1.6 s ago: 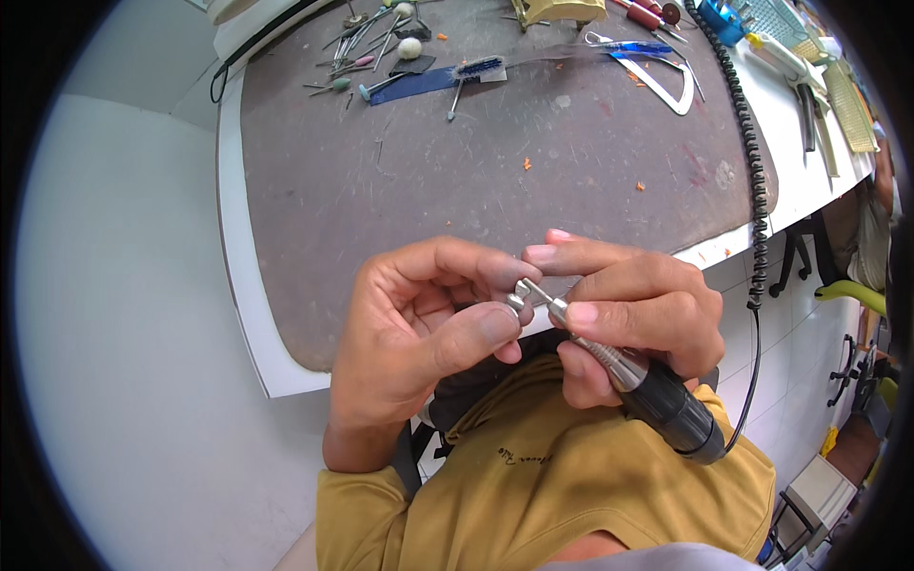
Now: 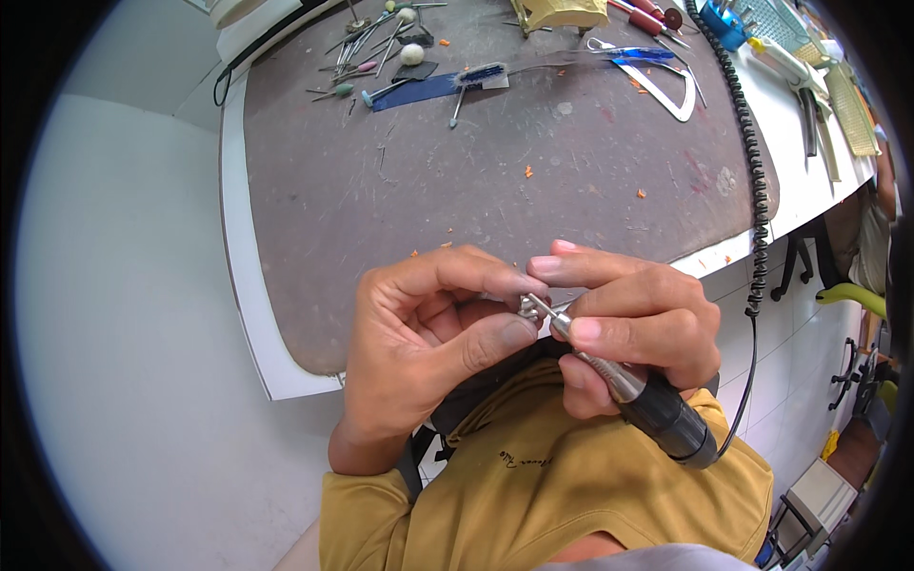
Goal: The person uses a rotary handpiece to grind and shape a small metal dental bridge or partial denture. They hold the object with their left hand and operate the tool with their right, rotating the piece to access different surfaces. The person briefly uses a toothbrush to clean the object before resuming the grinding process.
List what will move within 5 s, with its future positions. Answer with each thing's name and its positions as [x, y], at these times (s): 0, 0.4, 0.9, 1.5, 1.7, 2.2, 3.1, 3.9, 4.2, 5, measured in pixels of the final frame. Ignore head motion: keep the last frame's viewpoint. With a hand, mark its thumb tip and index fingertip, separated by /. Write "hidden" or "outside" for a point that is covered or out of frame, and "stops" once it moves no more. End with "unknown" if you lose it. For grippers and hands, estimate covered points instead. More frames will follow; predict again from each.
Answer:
metal dental bridge: [527, 308] [528, 308] [526, 306] [524, 303] [524, 305] [520, 308] [521, 301] [487, 247] [467, 198] [460, 203]
black and silver rotary handpiece: [643, 397] [645, 396] [649, 397] [652, 391] [653, 394] [656, 392] [654, 387] [821, 212] [769, 119] hidden
left hand: [523, 332]/[524, 288] [525, 338]/[523, 288] [521, 333]/[527, 286] [512, 322]/[529, 283] [508, 322]/[530, 284] [510, 318]/[531, 285] [516, 322]/[520, 260] [487, 262]/[470, 186] [476, 223]/[449, 151] [468, 235]/[435, 160]
right hand: [541, 352]/[575, 324] [537, 360]/[571, 325] [541, 358]/[574, 321] [541, 351]/[573, 318] [543, 352]/[574, 320] [542, 353]/[577, 316] [556, 361]/[579, 313] [803, 169]/[757, 184] [760, 147]/[753, 120] [636, 82]/[615, 51]

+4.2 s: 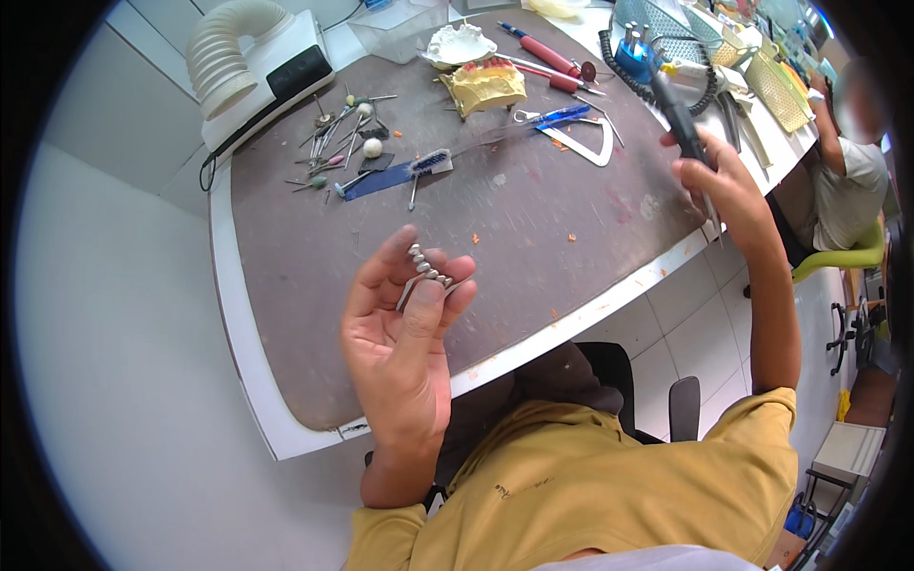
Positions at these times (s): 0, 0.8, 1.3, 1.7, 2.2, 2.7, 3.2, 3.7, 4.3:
metal dental bridge: [426, 268] [420, 272] [427, 277] [446, 280] [457, 272] [474, 278] [438, 282] [427, 278] [412, 274]
black and silver rotary handpiece: [685, 136] hidden hidden [629, 133] stops
clear and blue toothbrush: [500, 133] [500, 133] [516, 151] [579, 208] [468, 284] [585, 246] [566, 244] [502, 268] [483, 270]
left hand: [434, 286]/[407, 233] [429, 296]/[398, 242] [436, 300]/[409, 245] [451, 297]/[432, 245] [466, 302]/[448, 250] [474, 301]/[457, 251] [437, 297]/[430, 253] [437, 300]/[419, 249] [413, 306]/[399, 251]
right hand: [677, 166]/[671, 142] [556, 142]/[534, 120] [543, 152]/[520, 134] [598, 202]/[578, 208] [514, 261]/[494, 259] [614, 241]/[599, 227] [588, 239]/[570, 223] [549, 264]/[527, 240] [544, 264]/[497, 232]

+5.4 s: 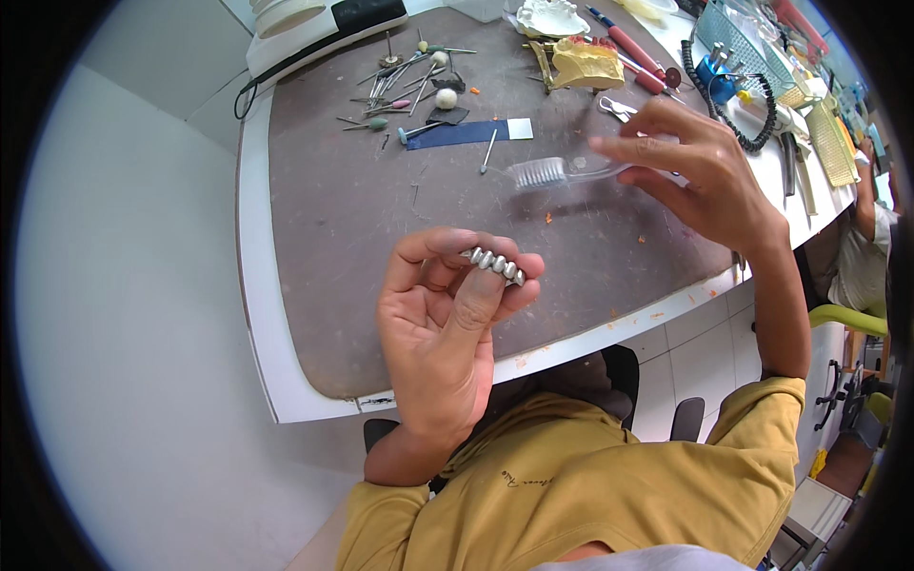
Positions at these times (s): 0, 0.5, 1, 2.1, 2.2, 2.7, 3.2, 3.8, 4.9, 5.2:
metal dental bridge: [496, 264] [490, 282] [484, 318] [519, 357] stops
black and silver rotary handpiece: hidden [729, 176] [795, 264] [634, 430] stops
left hand: [488, 276]/[463, 241] [505, 295]/[457, 251] [505, 318]/[452, 309] [540, 359]/[495, 356] stops
right hand: [636, 170]/[612, 138] [716, 203]/[753, 230] [809, 253]/[770, 228] [539, 384]/[601, 366] [537, 383]/[598, 366] [538, 386]/[590, 369] stops

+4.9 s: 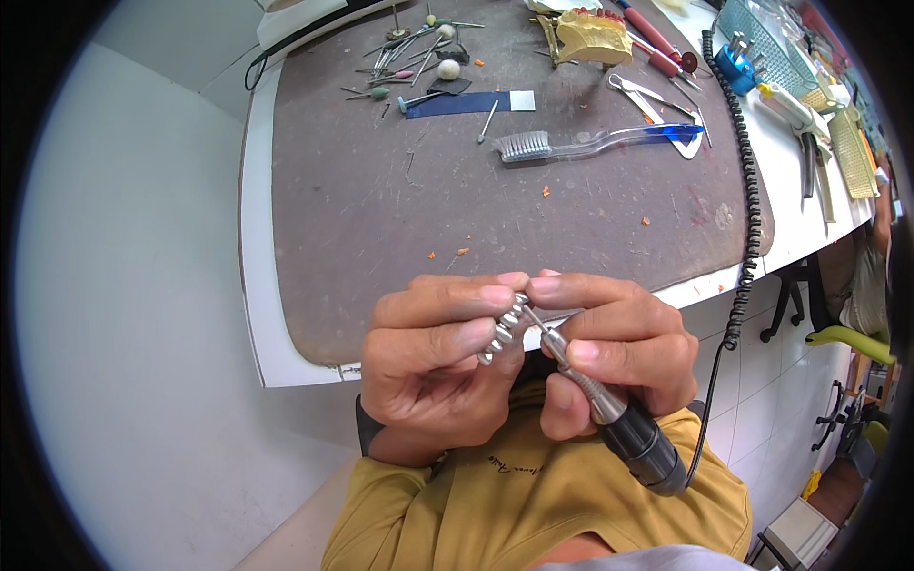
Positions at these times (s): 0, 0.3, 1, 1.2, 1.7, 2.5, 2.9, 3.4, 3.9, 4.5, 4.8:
left hand: [532, 337]/[469, 329] [529, 333]/[470, 333] [532, 333]/[472, 333] [533, 332]/[472, 333] [533, 334]/[470, 330] [530, 336]/[471, 324] [529, 332]/[469, 324] [534, 334]/[469, 320] [534, 334]/[467, 321] [518, 339]/[443, 321] [521, 339]/[451, 324]

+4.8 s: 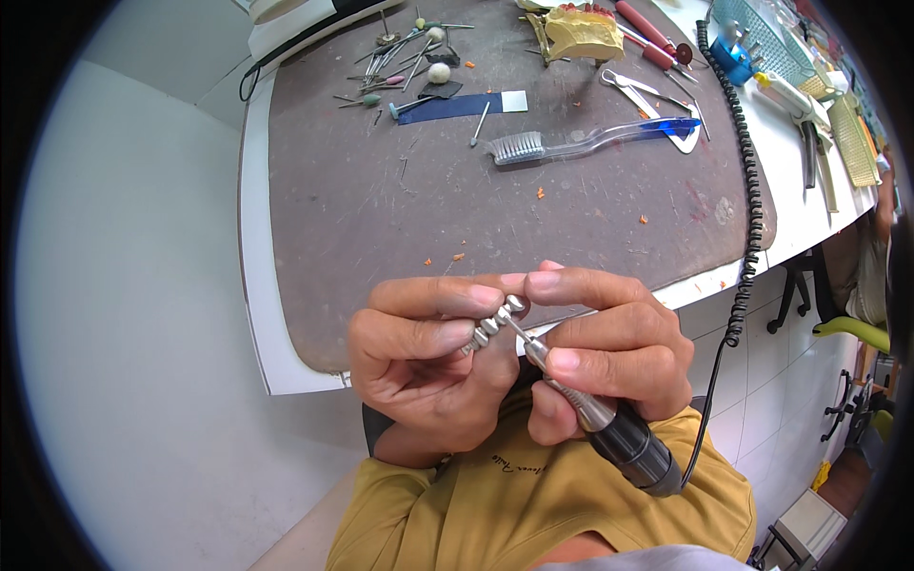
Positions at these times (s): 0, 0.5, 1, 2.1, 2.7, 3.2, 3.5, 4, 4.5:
left hand: [515, 345]/[444, 333] [516, 346]/[446, 331] [513, 341]/[446, 329] [528, 341]/[460, 344] stops

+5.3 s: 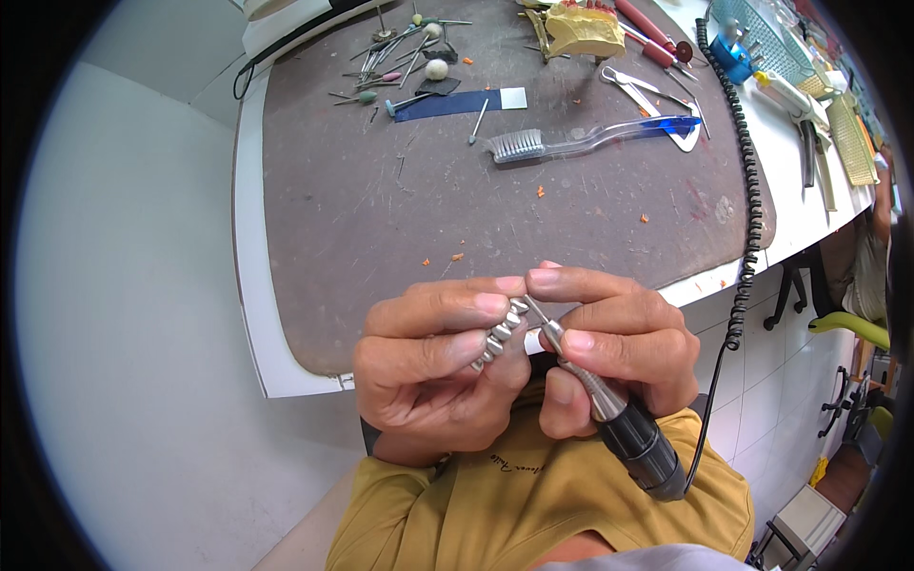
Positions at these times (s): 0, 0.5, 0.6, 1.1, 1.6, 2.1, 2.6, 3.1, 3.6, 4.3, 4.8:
right hand: [526, 371]/[567, 337] [531, 366]/[570, 337] [529, 366]/[568, 337] [530, 367]/[568, 336] [534, 365]/[571, 333] [536, 387]/[572, 338] [530, 366]/[569, 338] stops

